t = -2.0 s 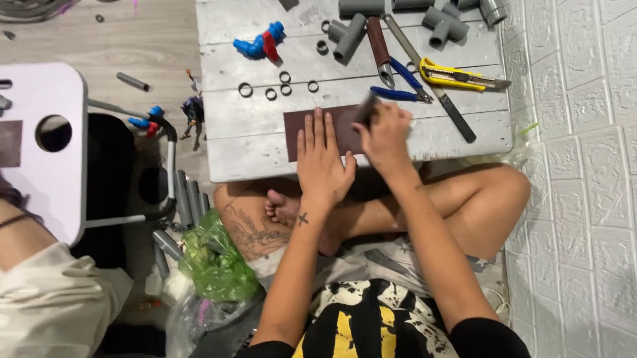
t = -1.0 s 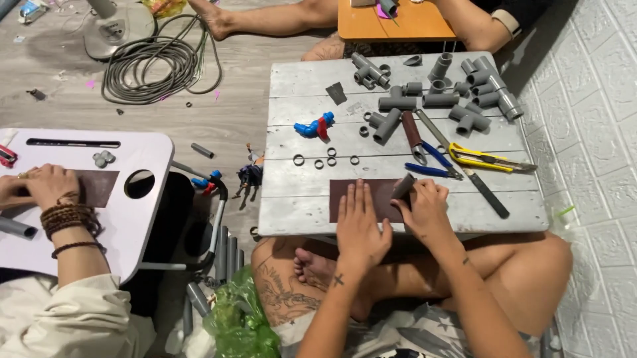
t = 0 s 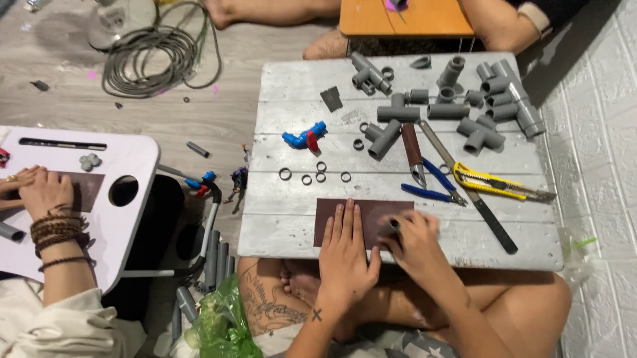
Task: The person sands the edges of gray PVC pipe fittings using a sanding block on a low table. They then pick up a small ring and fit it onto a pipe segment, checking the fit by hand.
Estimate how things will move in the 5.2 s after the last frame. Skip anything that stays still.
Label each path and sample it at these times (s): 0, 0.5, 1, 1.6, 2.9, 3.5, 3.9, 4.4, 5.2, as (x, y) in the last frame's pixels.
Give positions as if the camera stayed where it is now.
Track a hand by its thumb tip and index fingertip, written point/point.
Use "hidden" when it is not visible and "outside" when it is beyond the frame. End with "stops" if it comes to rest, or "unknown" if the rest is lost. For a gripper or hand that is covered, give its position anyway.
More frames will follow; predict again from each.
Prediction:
gray PVC pipe with angled tip: (389, 228) (397, 228) (390, 214) (390, 216) (402, 225) (386, 233) (390, 225) (407, 238) (437, 218)
left hand: (377, 247)/(356, 206) (379, 249)/(357, 209) (378, 250)/(357, 209) (378, 250)/(358, 208) (377, 252)/(359, 208) (377, 253)/(358, 210) (377, 252)/(357, 208) (376, 252)/(356, 208) (338, 233)/(342, 244)
right hand: (380, 243)/(380, 226) (387, 240)/(388, 223) (380, 229)/(388, 209) (381, 228)/(385, 217) (391, 237)/(394, 209) (377, 239)/(378, 226) (379, 233)/(379, 221) (392, 243)/(394, 232) (422, 228)/(419, 211)

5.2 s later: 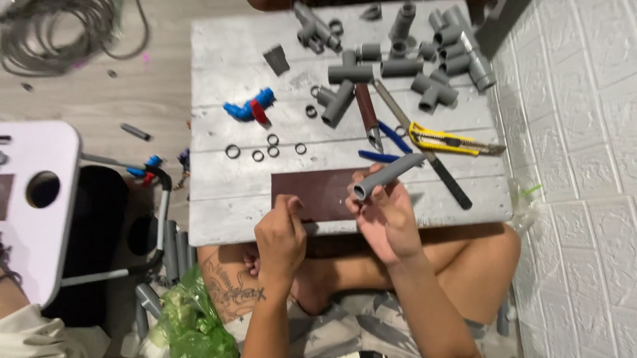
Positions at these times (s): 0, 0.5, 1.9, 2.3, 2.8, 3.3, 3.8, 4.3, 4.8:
gray PVC pipe with angled tip: (388, 175) (411, 229) (282, 164) (303, 133) (298, 110) (325, 111) (338, 126) (319, 105) (313, 104)
folded brown sandpaper: (366, 107) (366, 107) (366, 107) (364, 102) (376, 87) (346, 80) (337, 93) (343, 90) (360, 90)
left hand: (294, 202)/(300, 213) (278, 190)/(296, 205) (262, 139)/(262, 119) (294, 105)/(286, 91) (284, 86)/(297, 63) (316, 96)/(341, 94) (345, 116)/(348, 132) (316, 98)/(336, 114) (309, 83)/(330, 94)
right hand: (374, 187)/(371, 171) (435, 262)/(393, 232) (454, 103)/(449, 98) (363, 116)/(383, 117) (379, 98)/(388, 96) (364, 91)/(339, 65) (364, 99)/(326, 79) (378, 89)/(333, 78) (370, 106)/(353, 70)

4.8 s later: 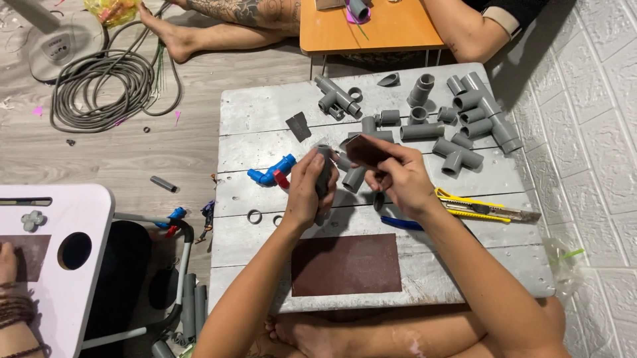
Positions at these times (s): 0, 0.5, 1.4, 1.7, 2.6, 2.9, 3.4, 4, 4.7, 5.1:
gray PVC pipe with angled tip: (323, 171) (306, 161) (309, 161) (301, 159) (308, 161) (319, 162) (334, 170) (336, 172) (333, 172) (340, 174)
folded brown sandpaper: (368, 152) (348, 158) (356, 151) (355, 157) (356, 161) (356, 158) (348, 155) (349, 158) (350, 159) (345, 157)
left hand: (319, 153)/(339, 160) (342, 157)/(322, 151) (336, 160)/(330, 161) (338, 160)/(321, 144) (337, 166)/(331, 157) (346, 166)/(338, 140) (335, 164)/(351, 171) (339, 165)/(351, 171) (335, 167)/(348, 174) (344, 168)/(353, 181)
right hand: (377, 167)/(361, 136) (354, 159)/(348, 151) (366, 154)/(365, 130) (361, 160)/(357, 141) (371, 178)/(348, 145) (363, 165)/(353, 152) (358, 165)/(349, 152) (365, 166)/(352, 158) stops

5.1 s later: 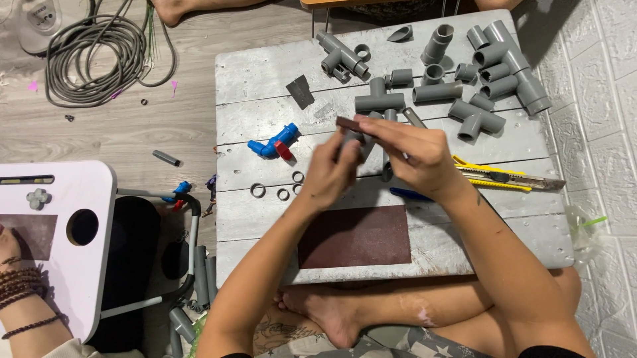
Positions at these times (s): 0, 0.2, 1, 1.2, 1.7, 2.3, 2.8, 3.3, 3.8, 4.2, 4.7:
gray PVC pipe with angled tip: (349, 145) (344, 142) (346, 145) (349, 145) (347, 141) (344, 136) (339, 135) (341, 261) (347, 190) (342, 156) (344, 153)
folded brown sandpaper: (355, 126) (358, 125) (353, 125) (347, 124) (349, 118) (354, 115) (385, 100) (360, 98) (371, 98) (368, 138) (367, 145)
left hand: (353, 139)/(364, 153) (352, 135)/(363, 151) (359, 137)/(367, 152) (358, 139)/(363, 161) (359, 136)/(358, 156) (361, 130)/(362, 144) (350, 133)/(353, 136) (356, 302)/(387, 252) (354, 208)/(383, 189) (345, 160)/(356, 172) (349, 157)/(360, 167)
right hand: (376, 135)/(361, 128) (379, 133)/(363, 125) (378, 135)/(360, 126) (373, 133)/(356, 127) (379, 135)/(356, 121) (385, 136)/(361, 118) (403, 115)/(400, 72) (387, 126)/(361, 103) (389, 118)/(375, 93) (383, 142)/(376, 147) (386, 145)/(377, 155)

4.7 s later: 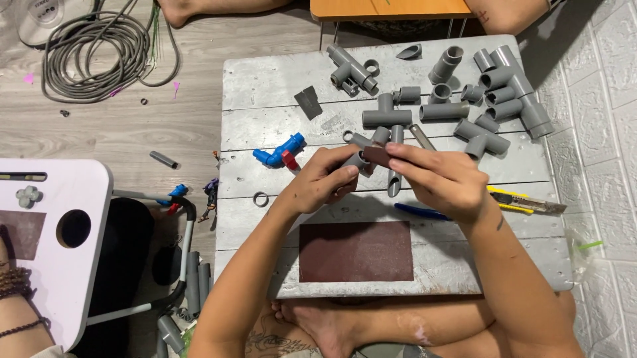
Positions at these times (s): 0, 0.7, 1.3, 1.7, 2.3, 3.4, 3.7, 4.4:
gray PVC pipe with angled tip: (354, 163) (370, 164) (368, 161) (369, 165) (365, 154) (354, 150) (348, 145) (347, 146)
folded brown sandpaper: (379, 156) (375, 141) (375, 144) (391, 150) (378, 144) (373, 143) (372, 141) (369, 140)
left hand: (360, 167)/(369, 177) (371, 160)/(385, 173) (368, 157)/(381, 168) (373, 158)/(389, 161) (367, 146)/(384, 148) (365, 146)/(374, 155) (355, 139)/(369, 148) (358, 149)/(365, 159)
right hand: (398, 157)/(388, 167) (390, 150)/(380, 140) (390, 154)/(379, 144) (385, 153)/(381, 140) (394, 150)/(375, 136) (386, 157)/(369, 140) stops

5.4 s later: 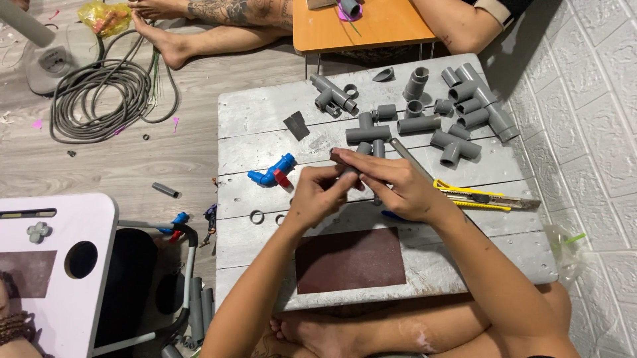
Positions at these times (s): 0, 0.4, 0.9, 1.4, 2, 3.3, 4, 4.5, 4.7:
gray PVC pipe with angled tip: (345, 174) (344, 174) (342, 173) (336, 168) (335, 170) (342, 176) (333, 175) (335, 171) (333, 168)
left hand: (358, 173)/(359, 188) (357, 175)/(356, 190) (355, 174)/(352, 194) (344, 169)/(346, 187) (343, 168)/(341, 194) (355, 180)/(352, 194) (347, 172)/(352, 178) (346, 170)/(353, 155) (351, 171)/(356, 162)

